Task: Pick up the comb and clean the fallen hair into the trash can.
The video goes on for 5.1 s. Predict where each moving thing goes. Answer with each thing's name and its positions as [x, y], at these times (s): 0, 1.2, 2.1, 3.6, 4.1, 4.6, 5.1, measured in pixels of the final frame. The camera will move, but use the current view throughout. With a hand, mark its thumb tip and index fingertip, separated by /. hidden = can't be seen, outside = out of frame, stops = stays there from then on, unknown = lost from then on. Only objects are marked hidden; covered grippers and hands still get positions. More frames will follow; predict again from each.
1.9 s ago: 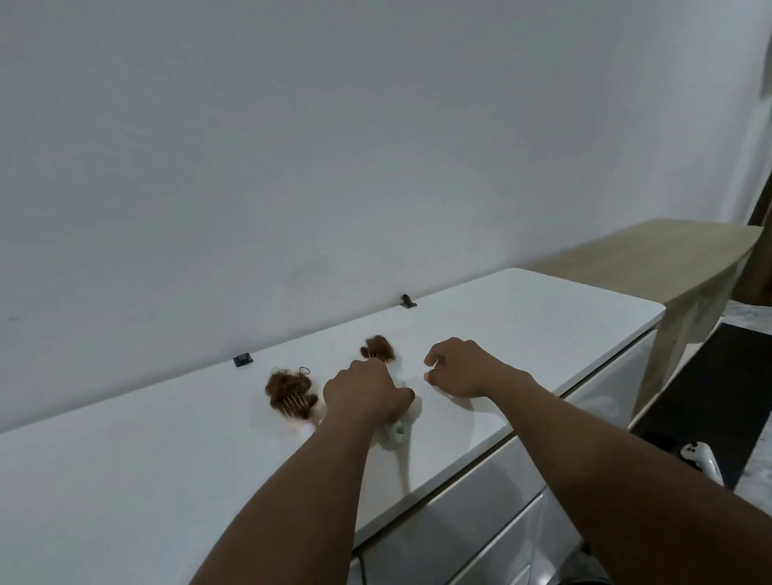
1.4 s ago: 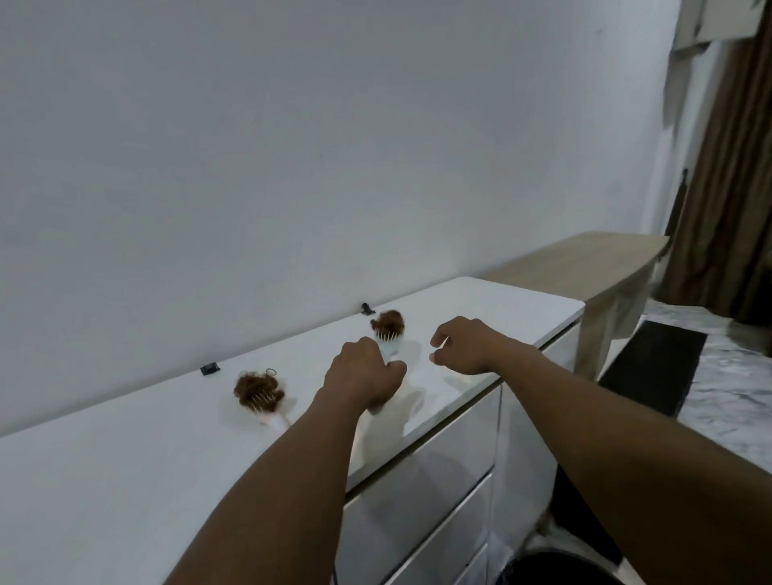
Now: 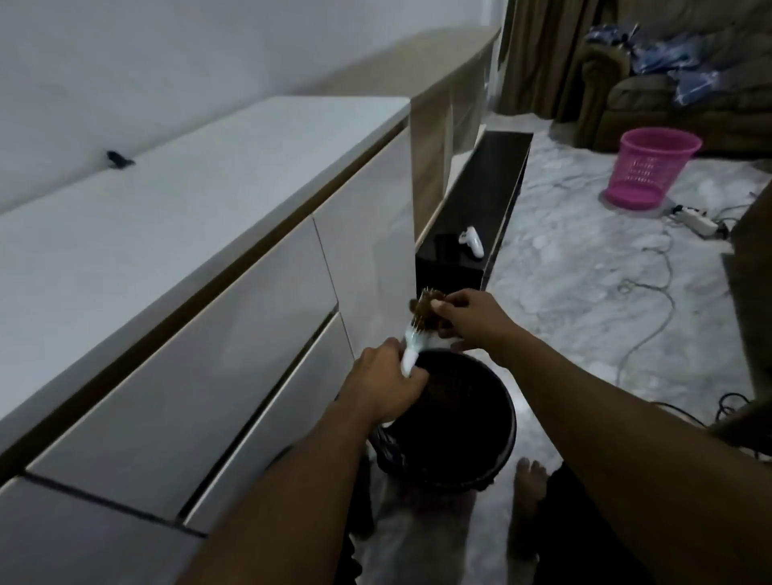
mint green hairbrush: [410, 353] [425, 401] [425, 409] [423, 406] [424, 402] stops
small clump of brown hair: [427, 309] [436, 367] [438, 374] [440, 371] [442, 378] [452, 371] [451, 367]
left hand: [421, 367]/[406, 365] [432, 401]/[430, 402] [431, 411]/[424, 412] [428, 409]/[422, 410] [430, 404]/[424, 405] stops
right hand: [433, 302]/[441, 307] [450, 373]/[451, 379] [443, 371]/[452, 372] [426, 383]/[434, 364] [440, 376]/[445, 371] stops

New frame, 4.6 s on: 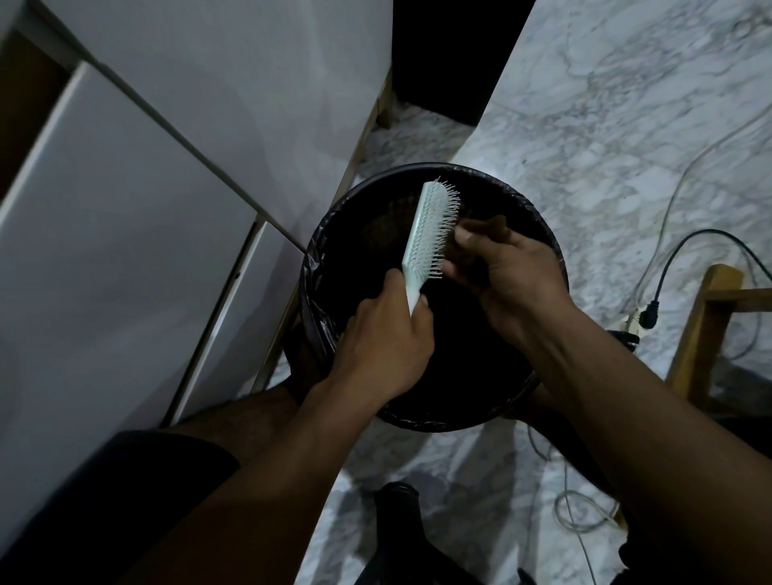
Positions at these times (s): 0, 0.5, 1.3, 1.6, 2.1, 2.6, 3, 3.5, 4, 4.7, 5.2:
mint green hairbrush: [414, 282] [416, 287] [413, 290] [435, 294] [427, 306] [388, 290] [422, 297] [434, 301] [417, 300] [423, 306] [417, 299]
left hand: [427, 294]/[413, 297] [430, 297]/[412, 301] [430, 295]/[416, 299] [453, 299]/[451, 310] [442, 312]/[433, 324] [400, 290]/[386, 298] [439, 303]/[443, 314] [445, 315]/[443, 325] [430, 308]/[431, 320] [438, 313]/[435, 328] [431, 309]/[429, 321]
right hand: [453, 237]/[457, 233] [447, 237]/[453, 235] [445, 221]/[472, 206] [454, 215]/[472, 193] [476, 215]/[480, 241] [460, 239]/[469, 233] [433, 239]/[455, 213] [486, 199]/[493, 216] [426, 237]/[448, 214] [508, 199]/[486, 223] [424, 239]/[462, 207]

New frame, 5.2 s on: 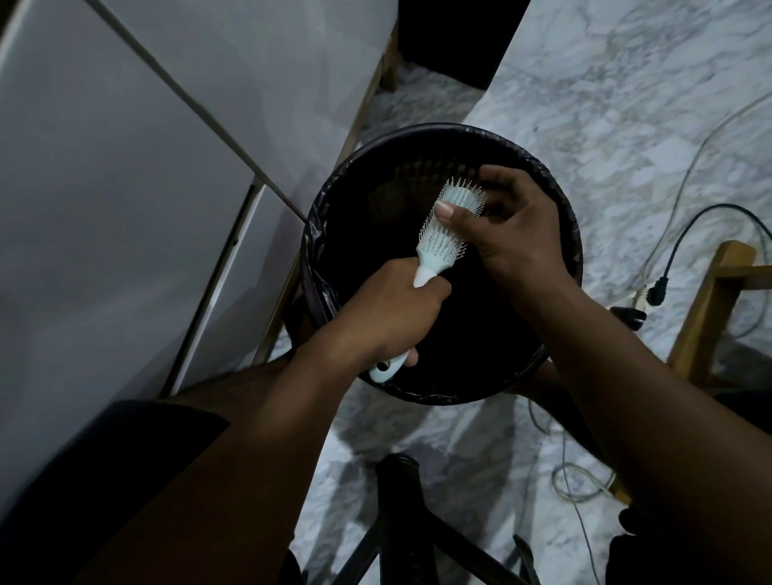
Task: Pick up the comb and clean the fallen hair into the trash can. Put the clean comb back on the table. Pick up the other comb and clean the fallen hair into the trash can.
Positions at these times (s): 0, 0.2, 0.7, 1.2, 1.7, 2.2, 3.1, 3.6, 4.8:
mint green hairbrush: [427, 270] [430, 273] [431, 290] [436, 312] hidden hidden hidden hidden hidden
left hand: [442, 280]/[439, 294] [446, 283]/[441, 296] [441, 308]/[440, 318] [469, 355]/[459, 370] unknown
right hand: [436, 206]/[476, 173] [453, 191]/[473, 187] [506, 189]/[495, 222] [564, 223]/[557, 221] unknown

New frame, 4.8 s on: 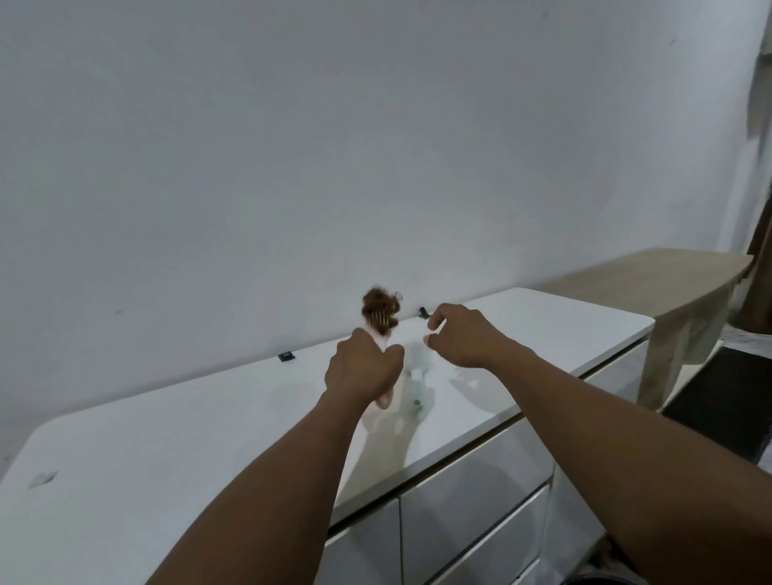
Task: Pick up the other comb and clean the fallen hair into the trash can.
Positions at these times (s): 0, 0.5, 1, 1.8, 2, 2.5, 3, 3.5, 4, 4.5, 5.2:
pale pink hairbrush: [382, 346] [556, 415] [653, 584] outside outside outside outside outside outside outside outside
large clump of brown hair: [380, 309] [558, 356] [670, 530] outside outside outside outside outside outside outside outside
left hand: [390, 351]/[377, 357] [573, 424]/[553, 416] outside/[653, 581] outside outside outside outside outside outside outside outside
right hand: [426, 336]/[431, 329] [600, 347]/[598, 366] [688, 528]/[686, 531] outside outside outside outside outside outside outside outside

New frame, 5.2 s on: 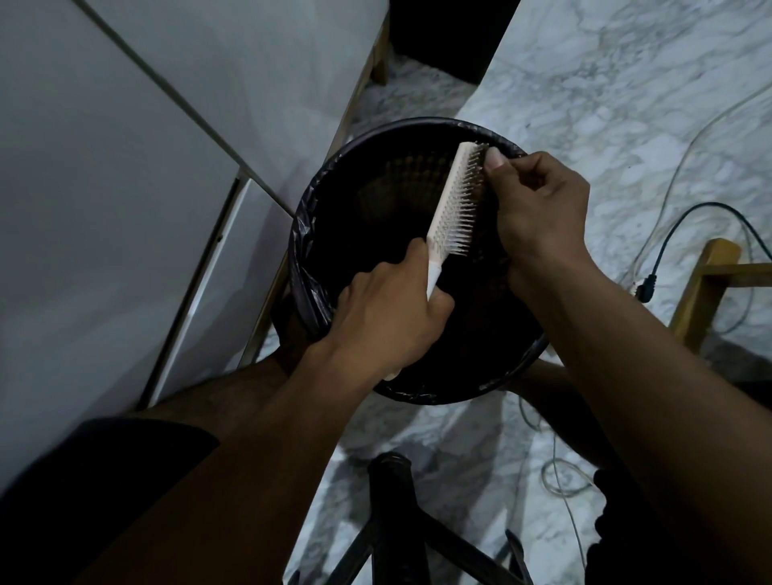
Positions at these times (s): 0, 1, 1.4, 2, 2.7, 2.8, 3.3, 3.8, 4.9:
pale pink hairbrush: [434, 258] [434, 257] [416, 251] [416, 245] [431, 251] [427, 253] [396, 245] [423, 246] [436, 250]
left hand: [443, 283]/[429, 261] [444, 283]/[429, 265] [430, 273]/[412, 267] [430, 267]/[413, 252] [442, 275]/[426, 283] [438, 277]/[421, 283] [408, 264]/[395, 269] [438, 265]/[426, 277] [453, 273]/[432, 286]
right hand: [489, 151]/[491, 179] [483, 150]/[489, 163] [501, 160]/[503, 163] [473, 175]/[440, 173] [459, 144]/[484, 228] [457, 149]/[493, 231] [452, 209]/[457, 233] [441, 171]/[450, 201] [462, 152]/[499, 162]

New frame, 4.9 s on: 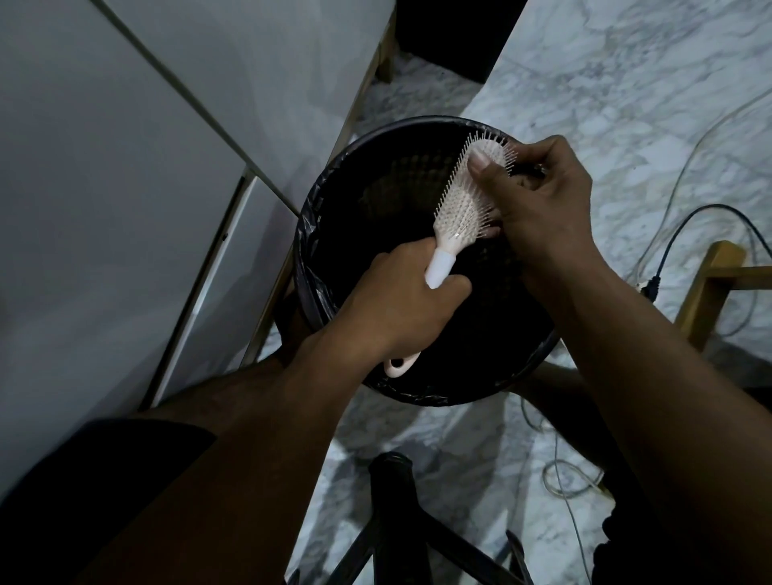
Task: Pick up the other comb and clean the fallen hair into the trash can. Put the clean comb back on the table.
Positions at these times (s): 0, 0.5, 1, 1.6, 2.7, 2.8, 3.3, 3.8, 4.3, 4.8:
pale pink hairbrush: [445, 251] [426, 253] [426, 247] [431, 247] hidden hidden hidden hidden hidden hidden
left hand: [462, 274]/[440, 288] [440, 271]/[427, 268] [442, 263]/[432, 264] [445, 265]/[434, 281] unknown
right hand: [473, 152]/[510, 163] [470, 144]/[487, 147] [425, 191]/[482, 176] [509, 158]/[494, 177] unknown

